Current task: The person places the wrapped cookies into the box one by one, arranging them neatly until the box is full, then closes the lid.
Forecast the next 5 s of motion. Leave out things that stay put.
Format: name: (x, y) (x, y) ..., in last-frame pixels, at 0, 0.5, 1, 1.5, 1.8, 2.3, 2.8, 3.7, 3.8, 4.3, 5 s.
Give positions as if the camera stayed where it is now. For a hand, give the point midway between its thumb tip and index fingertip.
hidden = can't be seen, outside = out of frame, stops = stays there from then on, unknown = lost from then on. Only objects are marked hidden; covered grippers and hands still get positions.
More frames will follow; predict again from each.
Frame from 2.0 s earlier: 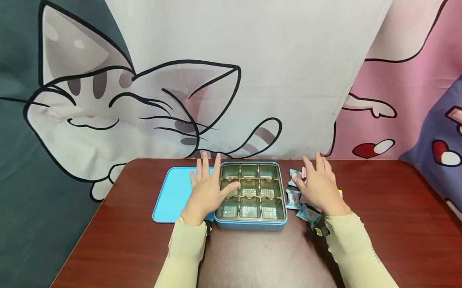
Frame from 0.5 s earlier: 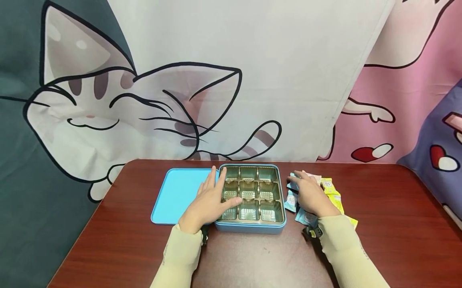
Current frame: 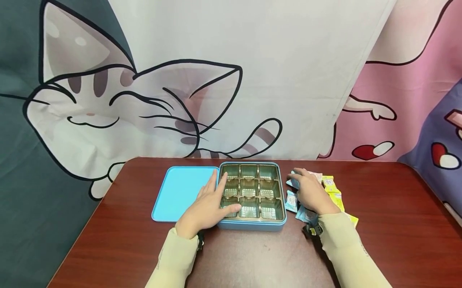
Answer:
blue wrapped cookie: (294, 182) (294, 179) (294, 173) (290, 170) (289, 169) (285, 168) (277, 167) (268, 169) (268, 169) (264, 171) (264, 171)
right hand: (295, 181) (296, 178) (296, 173) (292, 171) (290, 169) (286, 169) (277, 167) (271, 170) (271, 171) (268, 177) (264, 173)

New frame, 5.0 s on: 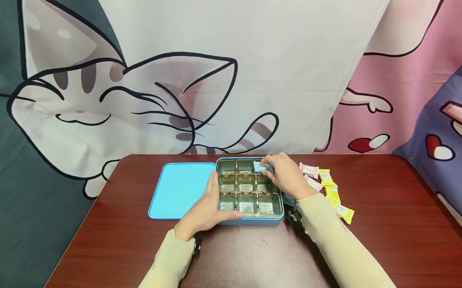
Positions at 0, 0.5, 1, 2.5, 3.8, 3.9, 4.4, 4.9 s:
right hand: (261, 169) (262, 168) (261, 168) (278, 168) (290, 187) (289, 190) (291, 193) (292, 196)

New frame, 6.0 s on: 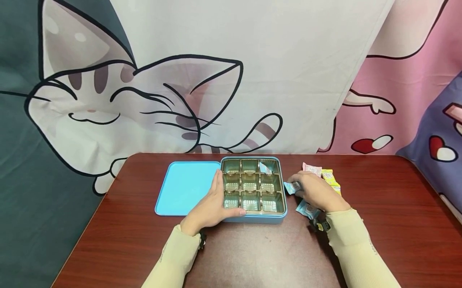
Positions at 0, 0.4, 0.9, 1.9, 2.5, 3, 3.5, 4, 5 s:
blue wrapped cookie: (292, 188) (293, 181) (292, 175) (290, 170) (285, 166) (279, 164) (272, 159) (262, 155) (249, 155)
right hand: (293, 188) (292, 184) (292, 177) (290, 171) (285, 166) (278, 164) (272, 159) (261, 157) (247, 155)

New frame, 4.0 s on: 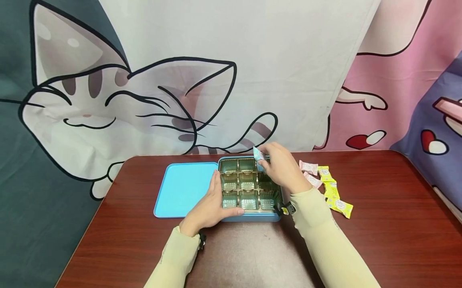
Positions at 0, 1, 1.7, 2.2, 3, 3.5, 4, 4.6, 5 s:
blue wrapped cookie: (258, 154) (246, 155) (244, 163) (245, 164) stops
right hand: (257, 156) (244, 155) (243, 160) (243, 163) (243, 166) (241, 165) (249, 164) (262, 165) (273, 170)

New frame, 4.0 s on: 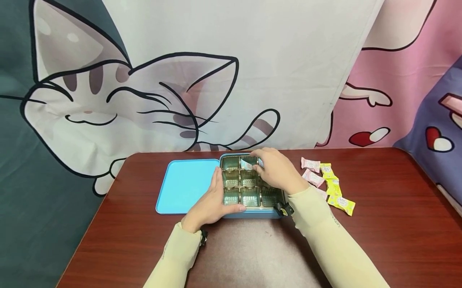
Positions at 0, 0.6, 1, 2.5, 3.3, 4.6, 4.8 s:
right hand: (251, 161) (264, 163) (274, 167) (286, 176) (294, 191) (300, 202) (300, 204)

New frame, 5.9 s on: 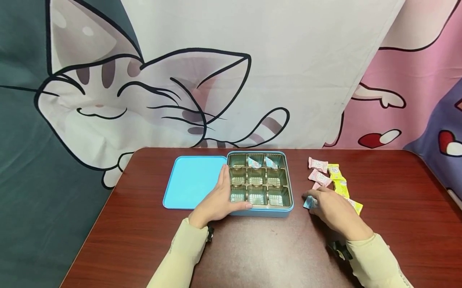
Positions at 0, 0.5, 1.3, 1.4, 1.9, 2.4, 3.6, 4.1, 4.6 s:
blue wrapped cookie: (310, 202) (309, 198) (307, 189) (307, 188) (303, 183) (297, 178) (275, 172) (263, 167) (252, 163)
right hand: (307, 205) (305, 202) (305, 190) (305, 189) (301, 183) (294, 179) (271, 170) (259, 165) (249, 162)

